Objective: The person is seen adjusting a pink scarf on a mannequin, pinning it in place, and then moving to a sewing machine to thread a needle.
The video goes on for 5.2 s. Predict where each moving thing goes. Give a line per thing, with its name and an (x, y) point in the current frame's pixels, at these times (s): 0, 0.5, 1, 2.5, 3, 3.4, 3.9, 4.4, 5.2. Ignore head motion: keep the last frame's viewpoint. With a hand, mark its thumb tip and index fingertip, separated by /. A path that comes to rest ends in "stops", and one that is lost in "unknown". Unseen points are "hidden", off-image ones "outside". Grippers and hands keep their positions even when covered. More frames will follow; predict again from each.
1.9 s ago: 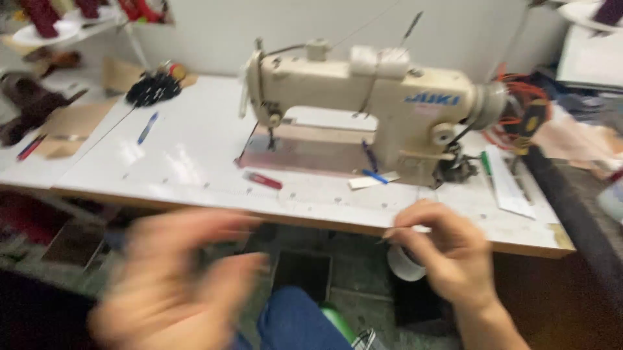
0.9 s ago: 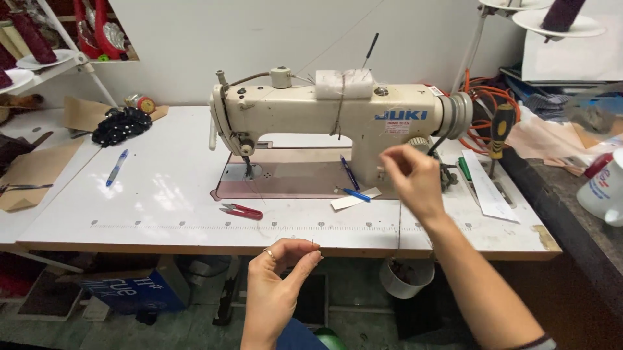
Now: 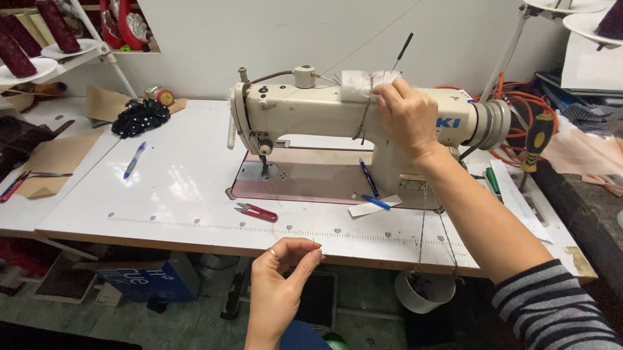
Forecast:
hand sewing needle: (320, 248) (325, 250) (325, 249) outside outside outside (321, 326) (334, 337) (312, 349)
length of white thread: (375, 93) (386, 120) (402, 169) outside outside (335, 331) (355, 321) (349, 332) outside
left hand: (321, 251)/(320, 250) (325, 254)/(324, 251) (330, 256)/(329, 236) outside outside outside (281, 346)/(296, 340) outside/(313, 339) outside/(306, 338)
right hand: (380, 91)/(378, 95) (393, 138)/(390, 138) (400, 203)/(400, 200) (368, 241)/(368, 241) (376, 257)/(387, 230) outside (328, 323)/(327, 327) (341, 331)/(339, 334) outside

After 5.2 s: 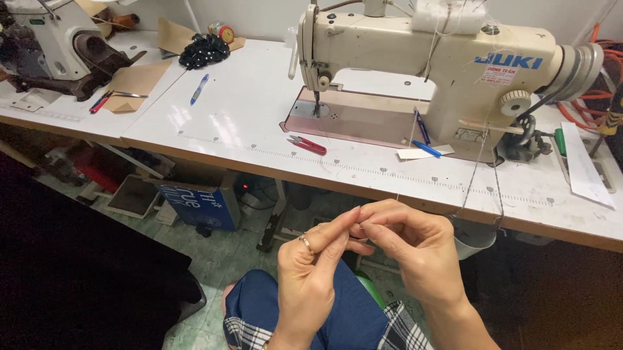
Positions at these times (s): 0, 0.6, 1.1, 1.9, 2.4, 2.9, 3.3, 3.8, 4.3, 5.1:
length of white thread: (401, 185) (390, 190) (385, 194) (396, 189) (392, 184) (391, 188) (391, 188) (389, 195) stops
left hand: (347, 234)/(359, 212) (353, 237)/(365, 212) (357, 235)/(358, 213) (361, 230)/(360, 227) (361, 240)/(363, 236) stops

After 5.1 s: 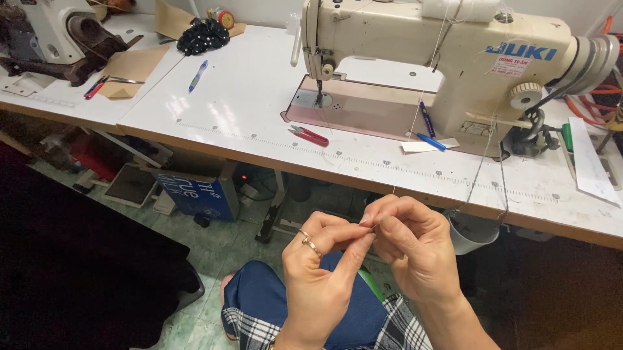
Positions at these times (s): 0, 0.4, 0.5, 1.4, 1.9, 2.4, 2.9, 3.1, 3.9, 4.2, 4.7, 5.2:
length of white thread: (394, 189) (393, 188) (392, 188) (389, 189) (388, 190) (388, 190) (387, 191) (387, 191) (390, 190) (391, 189) (408, 171) (413, 168)
left hand: (371, 235)/(372, 231) (372, 234)/(373, 230) (371, 234)/(372, 229) (370, 236)/(370, 231) (370, 236)/(370, 231) (368, 236)/(369, 232) (369, 237)/(369, 233) (368, 238)/(369, 234) (370, 237)/(371, 232) (369, 237)/(370, 234) (371, 226)/(369, 214) (366, 230)/(359, 212)
right hand: (384, 219)/(379, 224) (387, 217)/(377, 222) (385, 217)/(377, 222) (382, 219)/(374, 226) (381, 221)/(373, 227) (381, 222)/(373, 227) (381, 223)/(373, 228) (380, 223)/(373, 229) (369, 237)/(366, 218) (367, 234)/(373, 231) (369, 226)/(370, 225) (369, 226)/(372, 228)

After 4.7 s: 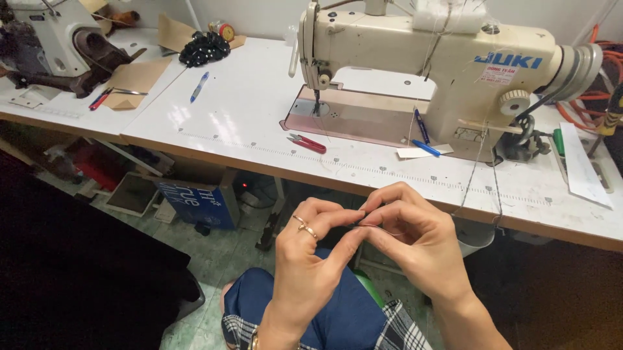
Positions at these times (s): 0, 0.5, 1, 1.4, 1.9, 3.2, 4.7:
hand sewing needle: (365, 226) (364, 226) (359, 220) (367, 233) (371, 221) (308, 195) (331, 217)
length of white thread: (399, 175) (404, 173) (401, 170) (364, 217) (376, 219) (398, 141) (335, 217)
left hand: (365, 228)/(363, 216) (361, 232)/(354, 215) (351, 219)/(348, 229) (349, 210)/(354, 221) (370, 203)/(374, 208) (304, 190)/(302, 199) (326, 211)/(329, 219)
right hand: (364, 228)/(364, 228) (364, 229)/(367, 231) (357, 229)/(360, 229) (375, 220)/(371, 215) (389, 232)/(388, 232) (504, 62)/(513, 72) (343, 216)/(338, 212)

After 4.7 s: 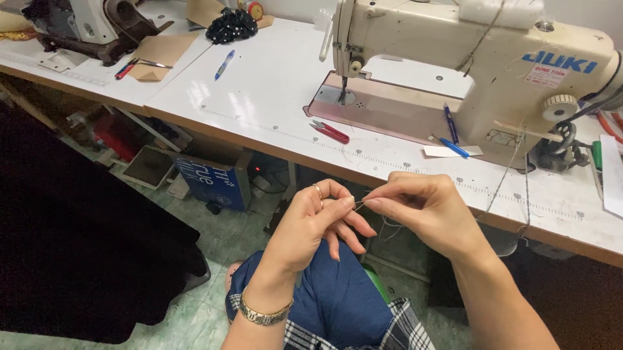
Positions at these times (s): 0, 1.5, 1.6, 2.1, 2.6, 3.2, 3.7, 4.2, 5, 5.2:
hand sewing needle: (356, 204) (362, 219) (362, 217) (377, 190) (390, 184) (398, 184) (398, 189) (379, 212) (405, 195) (404, 195)
length of white thread: (360, 205) (383, 229) (375, 235) (363, 212) (374, 209) (379, 209) (381, 213) (361, 229) (383, 218) (381, 222)
left hand: (353, 198)/(353, 206) (358, 212)/(346, 222) (360, 212)/(346, 222) (352, 211)/(345, 207) (380, 281)/(350, 260) (376, 220)/(366, 203) (375, 216)/(372, 213) (360, 209)/(368, 208) (373, 220)/(365, 227) (379, 232)/(366, 235)
right hand: (369, 205)/(364, 200) (394, 195)/(382, 164) (371, 220)/(357, 188) (368, 211)/(366, 215) (381, 207)/(381, 213) (387, 211)/(389, 217) (386, 213)/(387, 218) (369, 230)/(369, 226) (393, 214)/(399, 224) (393, 214)/(399, 226)

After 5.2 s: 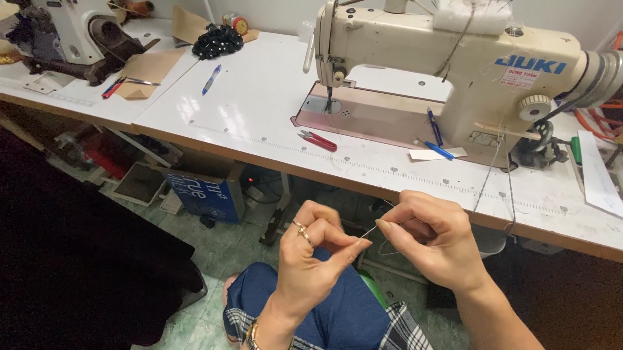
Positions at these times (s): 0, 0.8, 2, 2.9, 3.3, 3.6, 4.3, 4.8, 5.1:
hand sewing needle: (389, 203) (404, 196) hidden (236, 67) (227, 24) outside outside outside outside
length of white thread: (369, 231) (366, 224) (193, 233) (162, 125) (178, 94) (135, 83) outside (17, 29) outside
left hand: (367, 241)/(355, 245) (345, 239)/(343, 242) (188, 238)/(196, 234) (90, 180)/(80, 177) (129, 162)/(125, 157) (114, 173)/(115, 169) outside (12, 193)/(16, 172) outside/(1, 235)
right hand: (380, 223)/(387, 234) (389, 208)/(395, 221) (196, 234)/(187, 241) (236, 66)/(240, 69) (227, 23)/(231, 24) outside outside outside outside

